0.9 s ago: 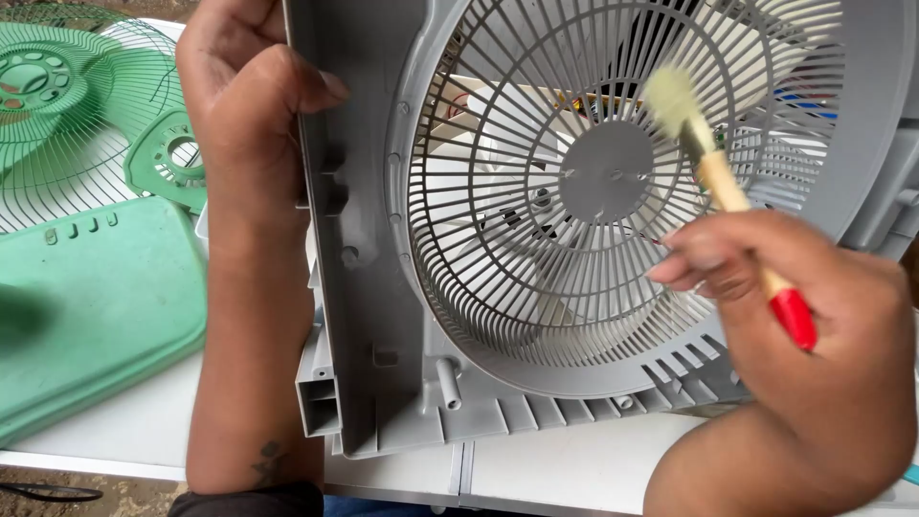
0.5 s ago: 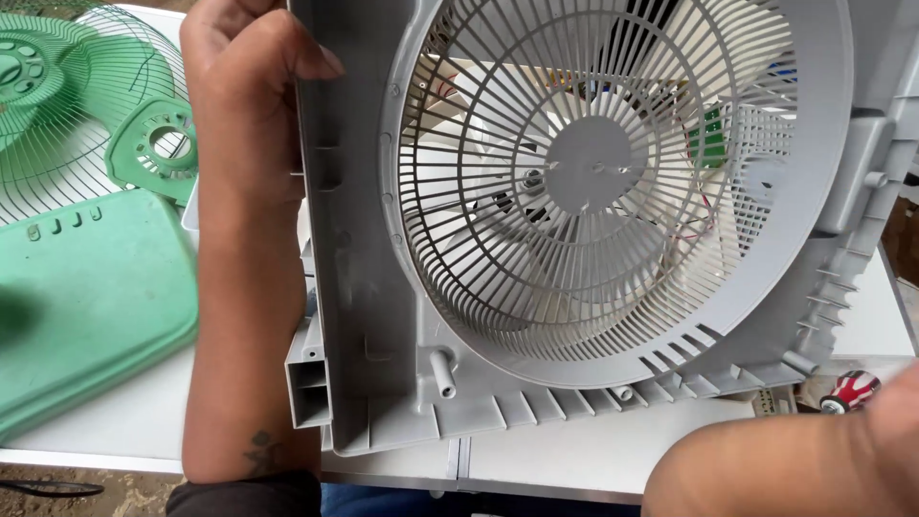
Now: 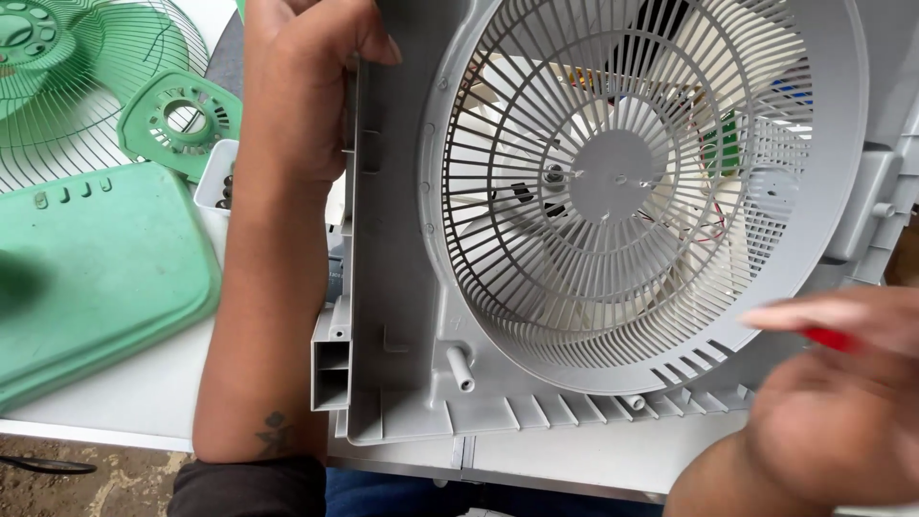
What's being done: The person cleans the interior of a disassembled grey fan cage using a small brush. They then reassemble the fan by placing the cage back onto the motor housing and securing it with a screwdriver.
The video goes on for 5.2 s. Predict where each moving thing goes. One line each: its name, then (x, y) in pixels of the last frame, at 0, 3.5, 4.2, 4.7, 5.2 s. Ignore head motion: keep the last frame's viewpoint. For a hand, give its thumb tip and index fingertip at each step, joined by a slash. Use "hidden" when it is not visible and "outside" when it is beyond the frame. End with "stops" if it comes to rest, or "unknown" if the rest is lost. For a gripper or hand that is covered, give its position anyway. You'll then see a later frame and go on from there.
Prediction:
grey plastic fan cage: (615, 177) (605, 204) (605, 204) (605, 204) (607, 185)
wooden brush with red tip: (830, 337) (564, 332) (560, 335) (563, 341) (561, 348)
right hand: (897, 310)/(799, 332) (585, 436)/(590, 387) (582, 444)/(581, 386) (585, 437)/(581, 387) (594, 401)/(576, 382)

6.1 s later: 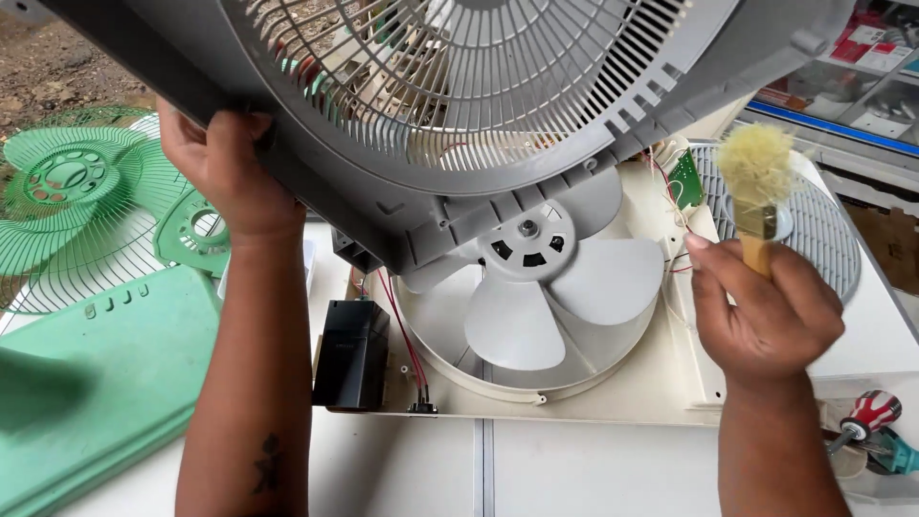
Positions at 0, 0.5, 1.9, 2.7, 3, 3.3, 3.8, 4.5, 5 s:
grey plastic fan cage: (481, 22) (536, 39) (554, 187) (552, 195) (550, 202) (559, 198) (562, 195) (530, 204) (554, 198)
wooden brush with red tip: (754, 237) (758, 207) (739, 236) (708, 195) (681, 230) (710, 167) (686, 187) (771, 238) (751, 197)
left hand: (252, 117)/(225, 104) (290, 78)/(275, 73) (369, 170)/(347, 177) (361, 164)/(363, 172) (362, 154)/(366, 167) (371, 154)/(362, 166) (380, 160)/(362, 170) (321, 149)/(298, 172) (318, 127)/(316, 149)
right hand: (711, 235)/(699, 245) (723, 226)/(699, 216) (727, 271)/(693, 255) (723, 227)/(748, 217) (709, 242)/(714, 223) (732, 184)/(741, 166) (675, 200)/(667, 179) (772, 237)/(751, 221) (748, 193)/(739, 179)

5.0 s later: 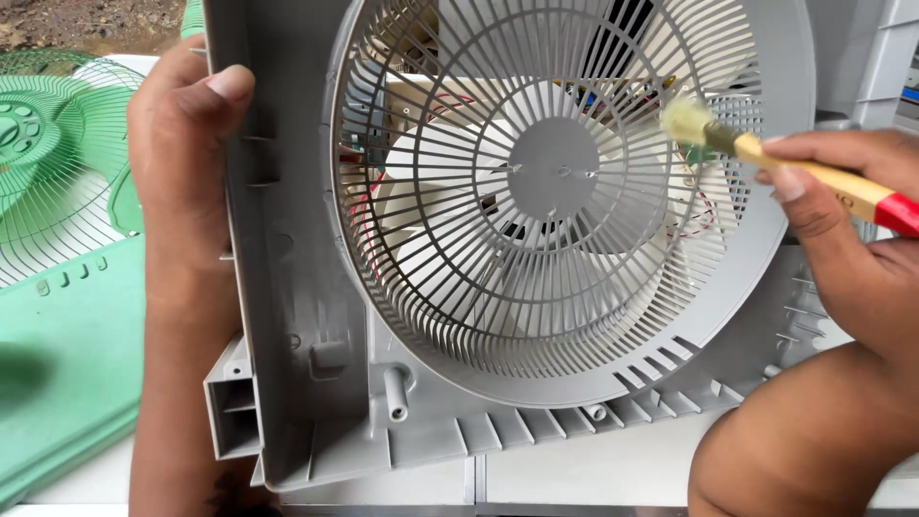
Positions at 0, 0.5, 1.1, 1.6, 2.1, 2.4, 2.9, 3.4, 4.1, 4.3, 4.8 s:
grey plastic fan cage: (553, 168) (548, 171) (575, 157) (574, 95) (576, 95) (577, 95) (575, 91) (573, 94) stops
wooden brush with red tip: (790, 167) (746, 142) (826, 136) (846, 136) (790, 93) (699, 229) (676, 197) (615, 262) (598, 261) (672, 215) (641, 214)
left hand: (237, 75)/(246, 107) (265, 78)/(265, 106) (249, 97)/(246, 113) (258, 92)/(261, 80) (258, 96)/(263, 88) (261, 93)/(273, 66) (252, 98)/(267, 66) (261, 95)/(276, 62) (259, 100)/(270, 53) (249, 99)/(265, 60) (255, 96)/(270, 62)
right hand: (788, 162)/(776, 143) (724, 142)/(720, 137) (840, 159)/(818, 138) (873, 173)/(847, 135) (766, 122)/(773, 93) (698, 231)/(676, 214) (665, 222)/(655, 195) (616, 245)/(603, 241) (594, 252)/(604, 267) (675, 200)/(658, 198) (624, 238)/(612, 221)

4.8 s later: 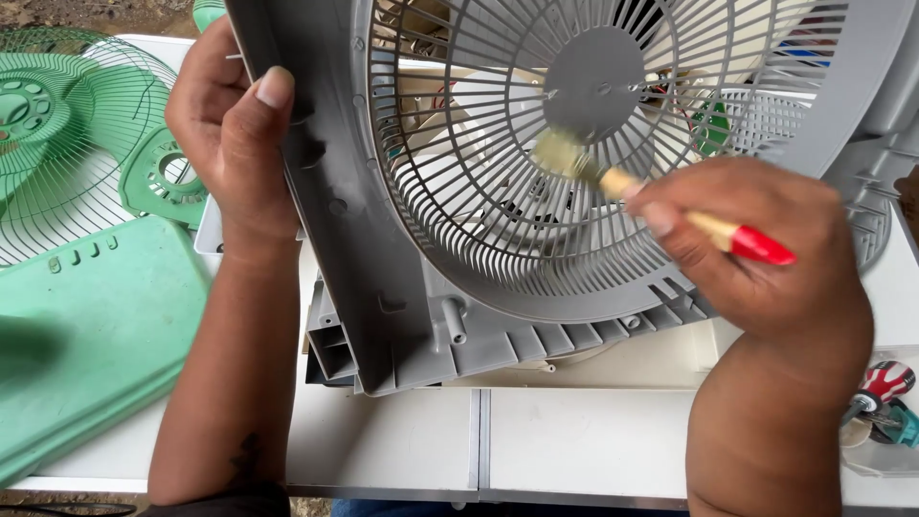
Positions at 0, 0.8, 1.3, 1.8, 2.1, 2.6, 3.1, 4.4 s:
wooden brush with red tip: (661, 205) (632, 245) (664, 198) (745, 163) (708, 205) (755, 135) (756, 167) (723, 198)
left hand: (277, 74)/(291, 41) (277, 71)/(286, 73) (275, 70)/(287, 66) (276, 62)/(291, 56) (276, 67)/(278, 83) (278, 70)/(289, 72) (279, 67)/(292, 60) (279, 64)/(261, 100)
right hand: (643, 230)/(630, 212) (626, 245)/(619, 236) (642, 219)/(639, 212) (728, 142)/(724, 163) (704, 191)/(691, 201) (726, 163)/(721, 145) (782, 170)/(744, 164) (725, 166)/(706, 184)

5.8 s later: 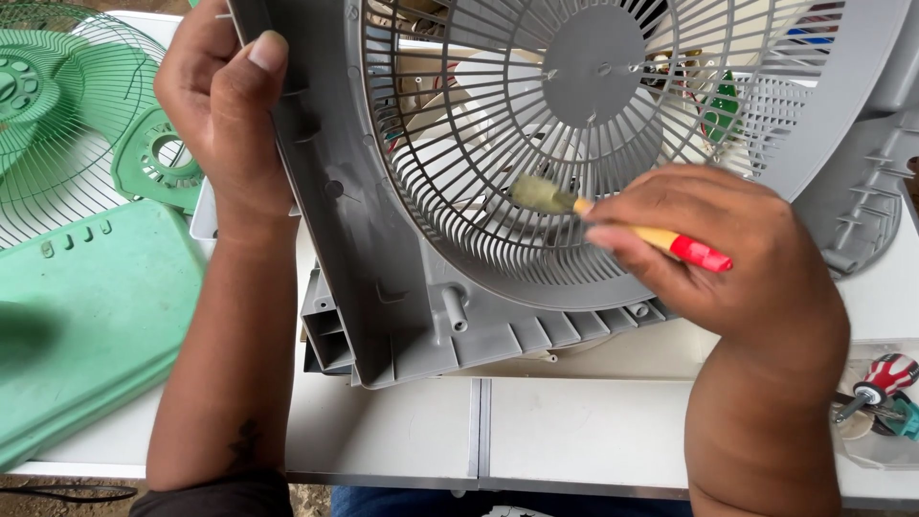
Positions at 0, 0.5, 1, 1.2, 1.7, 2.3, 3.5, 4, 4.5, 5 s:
wooden brush with red tip: (620, 224) (620, 200) (620, 236) (636, 241) (721, 182) (626, 133) (674, 178) (733, 157) (687, 110) (748, 156)
left hand: (271, 41)/(233, 93) (271, 38)/(228, 90) (271, 42)/(231, 91) (274, 40)/(231, 91) (268, 37)/(218, 92) (280, 60)/(277, 55) (276, 53)/(251, 87) (275, 56)/outside stops
right hand: (597, 224)/(605, 205) (595, 208)/(597, 205) (602, 250)/(608, 231) (625, 253)/(617, 233) (706, 158)/(712, 157) (633, 180)/(634, 103) (667, 181)/(648, 153) (737, 125)/(711, 180) (671, 142)/(685, 90) (748, 129)/(723, 145)

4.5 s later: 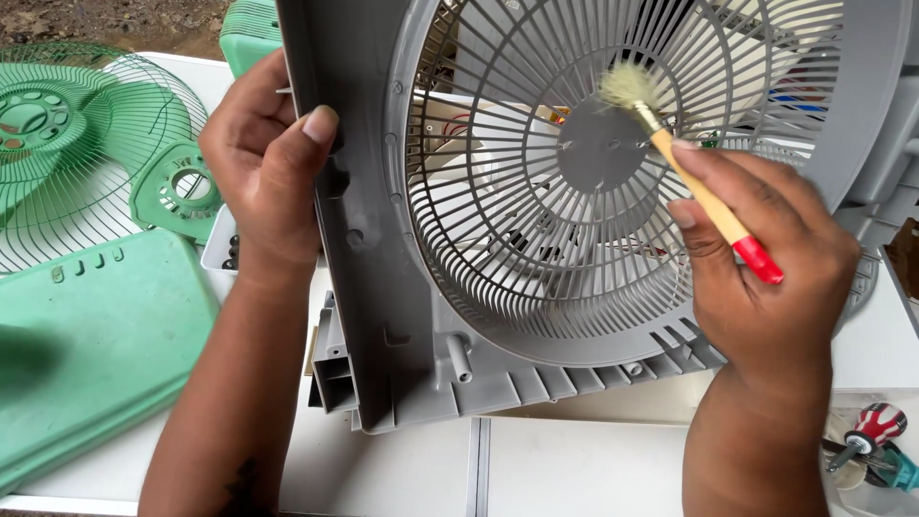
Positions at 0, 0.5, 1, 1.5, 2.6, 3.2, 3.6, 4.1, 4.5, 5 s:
wooden brush with red tip: (689, 172) (746, 215) (622, 206) (703, 236) (675, 173) (620, 226) (752, 207) (596, 301) (632, 277) (629, 295)
left hand: (324, 111)/(340, 65) (323, 112)/(337, 65) (326, 114)/(346, 64) (326, 111)/(343, 63) (333, 108)/(338, 103) (331, 109)/(347, 65) (330, 106)/(344, 60) (326, 108)/(339, 74) (330, 104)/(295, 135) (321, 103)/(274, 142)
right hand: (674, 200)/(687, 154) (745, 192)/(722, 203) (635, 245)/(620, 199) (690, 238)/(681, 212) (654, 212)/(668, 170) (626, 269)/(614, 230) (739, 179)/(729, 205) (604, 311)/(574, 289) (612, 268)/(626, 293) (622, 285)/(631, 321)

